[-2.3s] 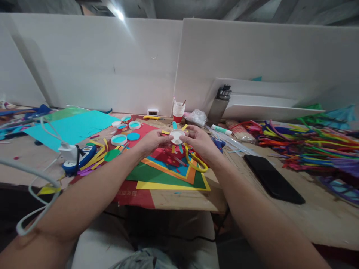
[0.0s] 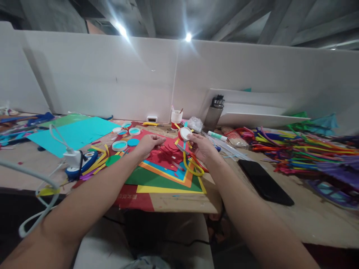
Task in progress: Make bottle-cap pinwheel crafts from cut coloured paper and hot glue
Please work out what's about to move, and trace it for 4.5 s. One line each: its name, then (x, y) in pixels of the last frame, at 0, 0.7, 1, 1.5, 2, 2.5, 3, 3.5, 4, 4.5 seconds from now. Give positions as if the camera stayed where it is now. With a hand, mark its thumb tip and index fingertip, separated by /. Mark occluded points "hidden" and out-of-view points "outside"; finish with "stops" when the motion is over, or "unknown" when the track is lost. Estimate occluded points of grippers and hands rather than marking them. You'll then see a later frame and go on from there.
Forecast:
white bottle cap with coloured paper strips: (186, 134) (173, 139) (168, 138) (161, 135) (163, 136) (169, 141) (162, 131) (161, 131) (162, 133) (157, 129)
left hand: (168, 138)/(162, 143) (170, 136)/(172, 141) (170, 137)/(168, 139) (164, 134)/(161, 136) (164, 135)/(162, 138) (169, 136)/(170, 140) (160, 128)/(159, 131) (157, 126)/(155, 131) (159, 128)/(156, 133) (154, 125)/(152, 130)
right hand: (186, 136)/(190, 135) (174, 139)/(180, 134) (179, 133)/(180, 134) (180, 136)/(183, 142) (178, 142)/(178, 142) (172, 142)/(174, 145) (183, 137)/(184, 139) (170, 165)/(171, 161) (176, 156)/(174, 156) (170, 161)/(167, 160)

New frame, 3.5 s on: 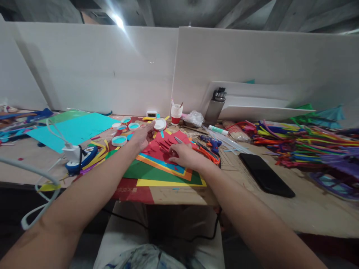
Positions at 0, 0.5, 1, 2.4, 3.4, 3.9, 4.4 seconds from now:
white bottle cap with coloured paper strips: (160, 125) (161, 127) (156, 123) (154, 122) (162, 142) stops
left hand: (156, 120)/(154, 125) (158, 122)/(156, 127) (153, 119)/(151, 124) (151, 118)/(150, 124) (160, 136)/(153, 135) (171, 135)/(170, 135) (166, 135)/(166, 136)
right hand: (170, 159)/(171, 155) (175, 150)/(174, 151) (169, 155)/(167, 154) (151, 185)/(142, 181) (179, 134)/(182, 134) (180, 134)/(178, 133) (173, 137)/(170, 132)

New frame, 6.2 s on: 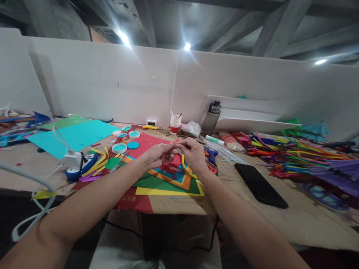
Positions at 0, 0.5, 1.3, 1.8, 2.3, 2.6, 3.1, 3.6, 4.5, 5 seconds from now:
white marker with red end: hidden hidden hidden hidden (174, 113) (178, 104) (174, 117) (170, 129) (169, 138) (157, 134)
left hand: (173, 144)/(176, 147) (160, 134)/(162, 137) (156, 130)/(157, 136) (160, 134)/(163, 143) (161, 134)/(164, 143) (160, 133)/(163, 141) (152, 124)/(156, 130) (171, 139)/(170, 143) (172, 140)/(174, 141) (158, 127)/(158, 133)
right hand: (178, 144)/(176, 146) (171, 175)/(170, 179) (170, 124)/(172, 133) (170, 110)/(173, 111) (174, 107)/(177, 107) (182, 98)/(181, 101) (175, 106)/(178, 112) (177, 123)/(171, 129) (177, 135)/(176, 136) (161, 168)/(161, 168)

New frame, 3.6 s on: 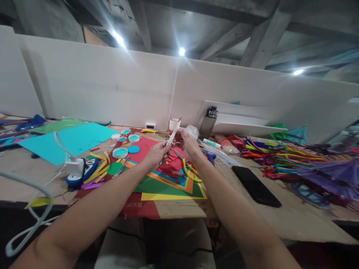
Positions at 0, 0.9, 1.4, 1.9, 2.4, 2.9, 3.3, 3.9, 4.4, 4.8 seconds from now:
white bottle cap with coloured paper strips: (162, 154) (162, 154) (162, 154) (162, 154) (163, 154) (163, 149) (164, 141) (168, 139) (159, 134) (158, 133)
white marker with red end: (174, 134) (173, 143) (160, 139) (169, 149) (173, 151) (173, 149) (182, 140) (177, 146) (172, 151) (175, 154)
left hand: (175, 144)/(173, 148) (176, 145)/(177, 146) (162, 132)/(161, 138) (170, 139)/(168, 149) (159, 152)/(153, 155) (160, 151)/(159, 151) (161, 140)/(158, 143) (166, 140)/(165, 141) (157, 135)/(156, 136) (156, 134)/(155, 136)
right hand: (180, 129)/(174, 134) (179, 140)/(178, 141) (165, 173)/(165, 172) (167, 150)/(162, 140) (172, 151)/(167, 148) (171, 149)/(167, 146) (179, 140)/(176, 135) (170, 147)/(172, 145) (167, 152)/(167, 154) (167, 156)/(163, 148)

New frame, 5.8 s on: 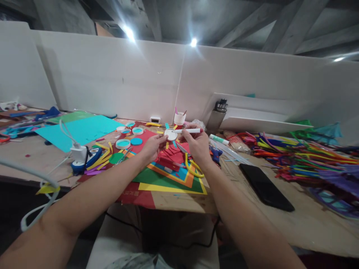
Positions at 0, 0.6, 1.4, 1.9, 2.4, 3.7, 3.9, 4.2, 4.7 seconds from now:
white marker with red end: (188, 131) (186, 136) (186, 135) (186, 136) (185, 136) (189, 133) (190, 134) (209, 125) (196, 130)
right hand: (183, 130)/(184, 130) (179, 134)/(180, 134) (179, 134)/(180, 134) (178, 135)/(179, 134) (178, 135)/(179, 135) (180, 132)/(180, 132) (180, 132)/(180, 132) (196, 124)/(197, 123) (188, 128)/(186, 130)

